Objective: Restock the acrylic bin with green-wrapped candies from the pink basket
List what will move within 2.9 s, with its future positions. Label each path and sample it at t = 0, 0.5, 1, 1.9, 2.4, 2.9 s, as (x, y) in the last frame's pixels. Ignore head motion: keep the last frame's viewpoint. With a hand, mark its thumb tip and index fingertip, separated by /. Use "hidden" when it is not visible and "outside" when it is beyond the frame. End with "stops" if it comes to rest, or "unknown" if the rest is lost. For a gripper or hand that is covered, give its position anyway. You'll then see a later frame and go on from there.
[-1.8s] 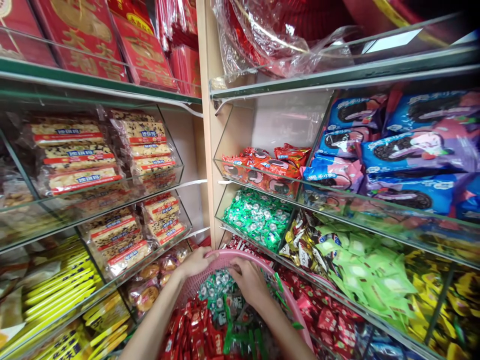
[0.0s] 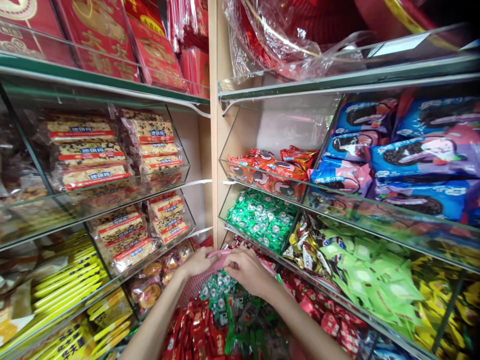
handful of green-wrapped candies: hidden (224, 264) (232, 242) (250, 218) hidden hidden
left hand: (221, 254)/(215, 262) (219, 255)/(214, 262) (221, 253)/(214, 262) (221, 253)/(212, 261) (220, 254)/(212, 262) (219, 243)/(218, 259)
right hand: (228, 265)/(226, 273) (224, 264)/(220, 262) (229, 241)/(226, 244) (245, 222)/(245, 227) (247, 217)/(246, 223) (221, 278)/(224, 286)

